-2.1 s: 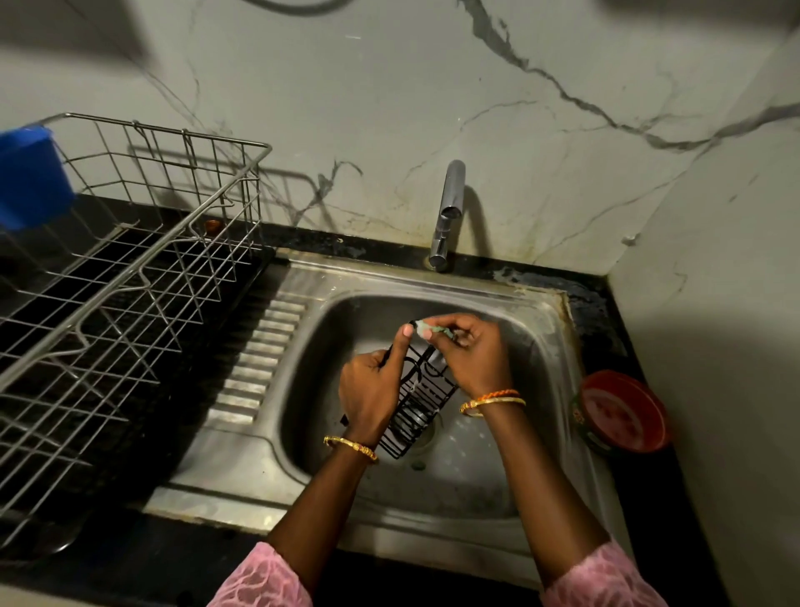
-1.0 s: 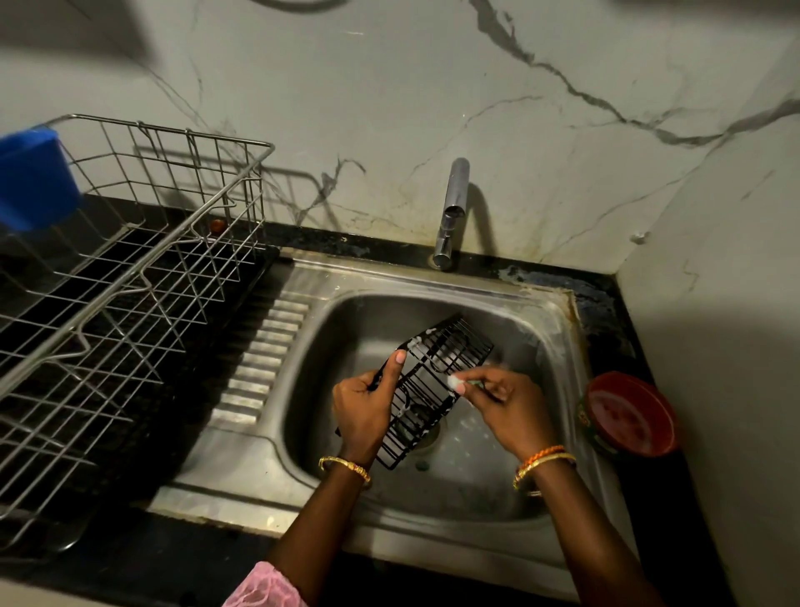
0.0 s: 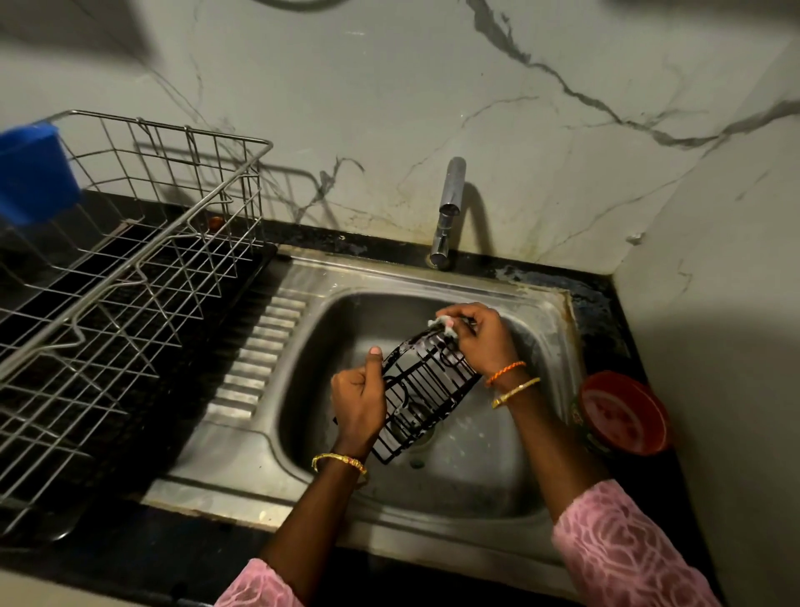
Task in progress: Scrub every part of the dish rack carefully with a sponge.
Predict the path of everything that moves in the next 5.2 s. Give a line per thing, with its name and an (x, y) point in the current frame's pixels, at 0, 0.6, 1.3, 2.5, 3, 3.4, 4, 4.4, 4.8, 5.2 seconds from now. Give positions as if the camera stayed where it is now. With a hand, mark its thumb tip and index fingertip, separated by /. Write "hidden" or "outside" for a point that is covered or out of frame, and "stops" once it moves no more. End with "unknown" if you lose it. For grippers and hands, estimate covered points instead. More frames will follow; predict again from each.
small black wire rack: (418, 388) (418, 389) (405, 373) (439, 363) (436, 377) (425, 381) (430, 383) (435, 398) (430, 404) (426, 398)
small green sponge: (444, 325) (448, 321) (412, 303) (410, 366) (419, 372) (451, 403) (448, 413) (445, 404) (452, 400) (443, 384)
left hand: (377, 348)/(379, 399) (373, 348)/(370, 398) (393, 310)/(398, 366) (399, 350)/(408, 367) (409, 353)/(409, 374) (400, 357)/(410, 376) (411, 359)/(414, 383) (423, 367)/(421, 389) (419, 367)/(421, 387) (408, 362)/(412, 385)
right hand: (449, 319)/(438, 313) (445, 317)/(434, 322) (416, 305)/(411, 297) (423, 392)/(405, 380) (424, 369)/(419, 363) (448, 403)/(443, 399) (450, 406)/(442, 401) (447, 400)/(439, 396) (452, 391)/(450, 386) (442, 382)/(437, 379)

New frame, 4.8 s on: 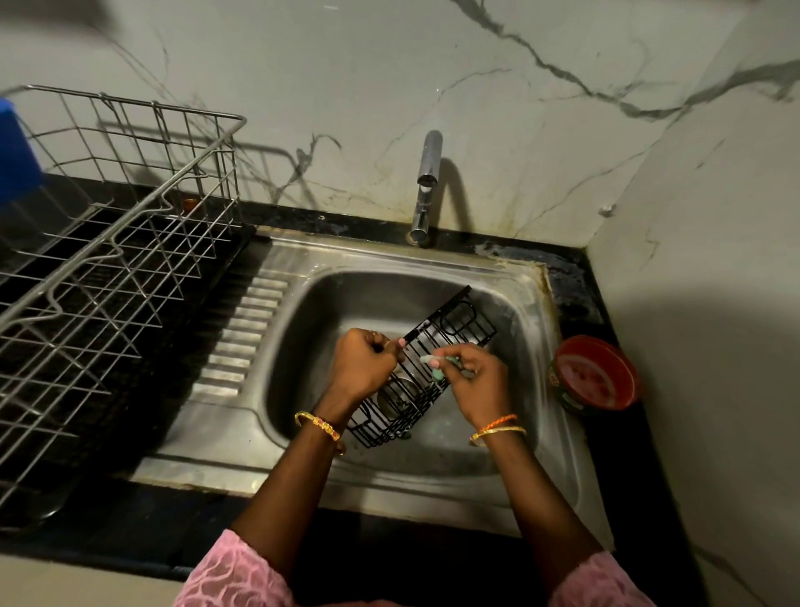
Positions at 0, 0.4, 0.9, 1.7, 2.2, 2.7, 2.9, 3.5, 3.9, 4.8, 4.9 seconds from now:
small black wire rack: (414, 372) (410, 367) (410, 356) (409, 347) (407, 353) (398, 335) (399, 349) (400, 352) (398, 352) (394, 363) (395, 365)
small green sponge: (435, 367) (426, 353) (419, 340) (413, 318) (412, 322) (455, 351) (422, 315) (417, 318) (444, 353) (403, 320) (425, 291)
left hand: (403, 337)/(405, 356) (392, 333)/(396, 354) (390, 326)/(396, 345) (380, 321)/(386, 343) (377, 327)/(384, 350) (358, 321)/(364, 344) (368, 329)/(375, 350) (372, 335)/(378, 357) (366, 337)/(371, 359) (352, 334)/(368, 359) (361, 341)/(372, 368)
right hand: (435, 359)/(433, 354) (425, 351)/(420, 348) (418, 337)/(409, 333) (412, 315)/(403, 309) (411, 321)/(404, 317) (459, 343)/(451, 340) (425, 308)/(422, 304) (420, 318)/(414, 311) (450, 348)/(442, 344) (422, 310)/(400, 303) (442, 289)/(424, 282)

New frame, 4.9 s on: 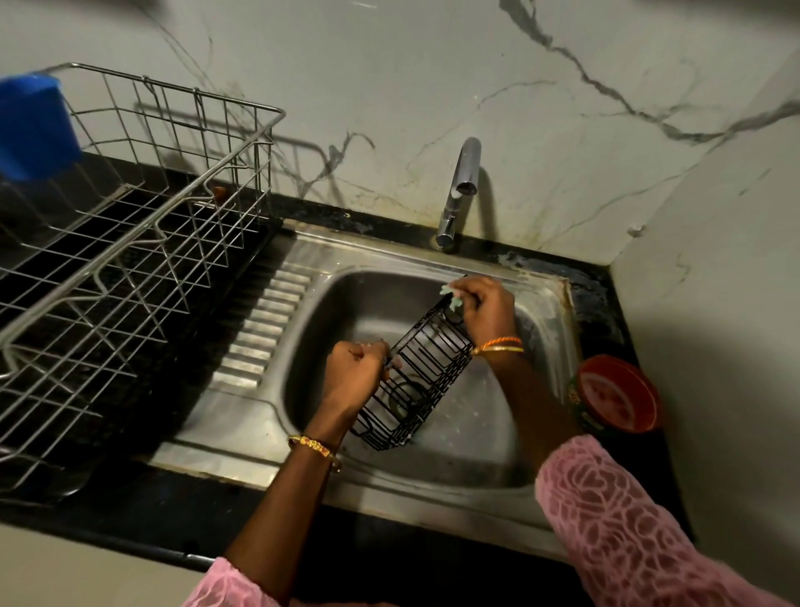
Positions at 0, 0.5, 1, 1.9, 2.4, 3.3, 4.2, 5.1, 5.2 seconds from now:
small black wire rack: (419, 370) (419, 367) (410, 366) (399, 375) (394, 370) (399, 379) (418, 351) (427, 361) (424, 360)
small green sponge: (451, 298) (455, 295) (431, 300) (432, 339) (437, 331) (422, 343) (445, 328) (448, 305) (448, 310)
left hand: (386, 344)/(397, 372) (402, 345)/(400, 366) (394, 346)/(389, 369) (378, 353)/(376, 376) (375, 346)/(374, 367) (388, 330)/(391, 354) (412, 304)/(420, 334) (426, 309)/(433, 339) (423, 309)/(429, 338)
right hand: (468, 297)/(450, 288) (476, 294)/(452, 284) (453, 308)/(434, 295) (446, 350)/(437, 342) (447, 335)/(444, 327) (416, 346)/(412, 336) (458, 328)/(447, 323) (461, 304)/(451, 297) (463, 310)/(453, 304)

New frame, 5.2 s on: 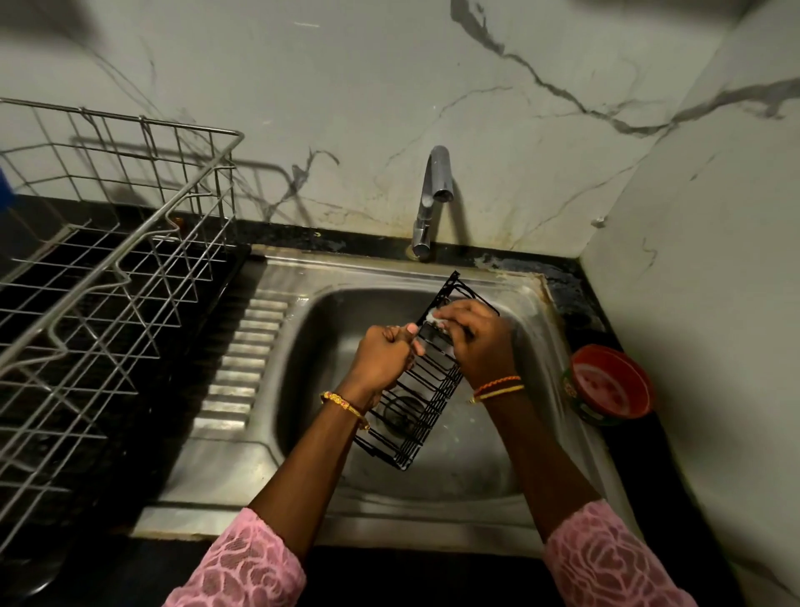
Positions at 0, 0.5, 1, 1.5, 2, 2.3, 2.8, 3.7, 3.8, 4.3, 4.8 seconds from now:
small black wire rack: (421, 374) (423, 370) (419, 378) (411, 369) (410, 365) (414, 378) (406, 370) (407, 345) (402, 345) (424, 331) (430, 365)
small green sponge: (438, 319) (438, 319) (448, 313) (456, 319) (486, 337) (410, 332) (420, 304) (443, 275) (457, 285) (441, 252) (489, 317)
left hand: (413, 321)/(424, 350) (414, 320)/(425, 350) (415, 326)/(424, 357) (408, 322)/(419, 353) (397, 319)/(409, 349) (406, 328)/(420, 356) (409, 321)/(413, 353) (395, 303)/(402, 333) (391, 304)/(399, 333) (409, 268)/(424, 292) (414, 273)/(414, 320)
right hand: (453, 317)/(442, 313) (454, 320)/(441, 316) (459, 309)/(452, 303) (463, 308)/(460, 302) (492, 338)/(488, 328) (430, 318)/(417, 314) (439, 303)/(421, 294) (447, 279)/(443, 268) (453, 288)/(453, 277) (444, 258)/(430, 247) (495, 317)/(486, 305)

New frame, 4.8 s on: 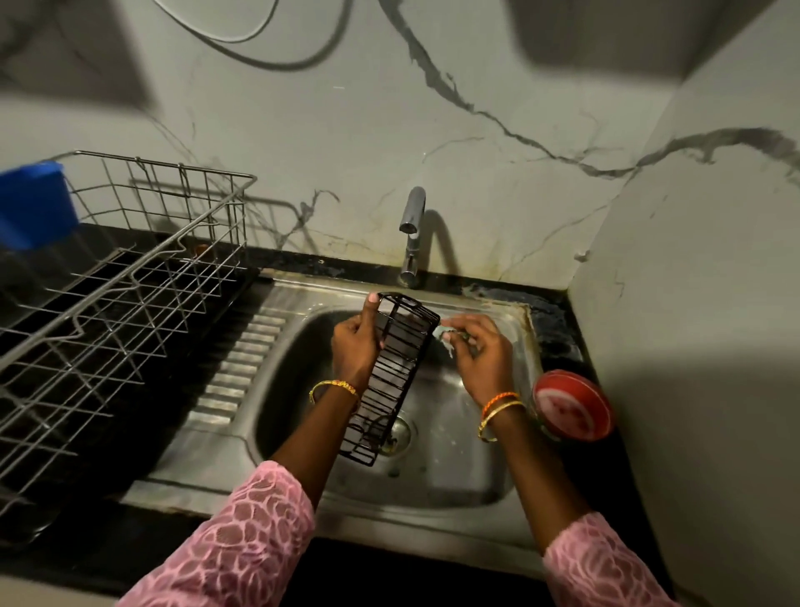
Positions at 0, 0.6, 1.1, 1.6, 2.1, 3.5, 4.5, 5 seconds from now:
small black wire rack: (388, 375) (398, 376) (391, 378) (391, 390) (382, 386) (381, 370) (363, 381) (367, 386)
small green sponge: (445, 335) (435, 339) (413, 326) (391, 319) (396, 313) (425, 301) (374, 329) (381, 340)
left hand: (377, 293)/(377, 335) (384, 297)/(380, 344) (377, 307)/(385, 342) (369, 305)/(391, 334) (359, 290)/(397, 329) (358, 313)/(351, 348) (351, 323)/(351, 361) (357, 327)/(352, 361)
right hand: (451, 336)/(442, 324) (440, 333)/(433, 325) (423, 320)/(415, 311) (404, 310)/(388, 301) (414, 305)/(398, 293) (431, 301)/(426, 291) (393, 321)/(382, 312) (387, 338)/(381, 328)

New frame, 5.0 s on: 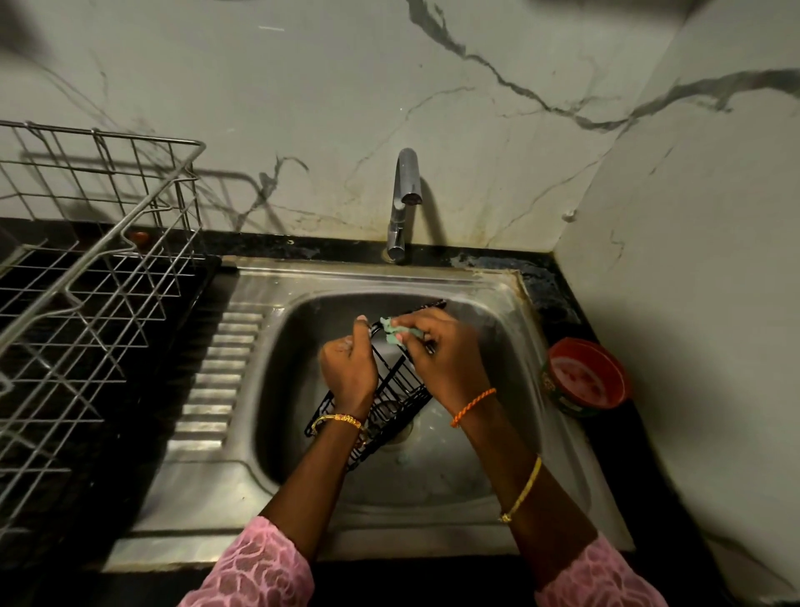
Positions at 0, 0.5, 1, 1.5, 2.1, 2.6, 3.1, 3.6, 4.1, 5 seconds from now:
small black wire rack: (384, 384) (384, 379) (384, 376) (390, 357) (393, 356) (394, 365) (394, 368) (399, 375) (391, 376) (394, 366)
small green sponge: (396, 332) (402, 324) (436, 348) (431, 342) (436, 298) (447, 288) (445, 299) (451, 299) (439, 340) (439, 306)
left hand: (361, 318)/(364, 359) (363, 308)/(371, 352) (356, 306)/(362, 349) (336, 299)/(349, 335) (347, 302)/(355, 341) (354, 307)/(356, 351) (346, 308)/(354, 349) (362, 309)/(361, 354) (352, 314)/(356, 357) (345, 309)/(355, 347)
right hand: (403, 329)/(394, 318) (404, 326)/(395, 314) (441, 355)/(438, 344) (438, 338)/(438, 327) (437, 295)/(434, 286) (445, 288)/(442, 279) (451, 299)/(438, 289) (449, 301)/(441, 286) (439, 344)/(434, 336) (444, 310)/(444, 296)

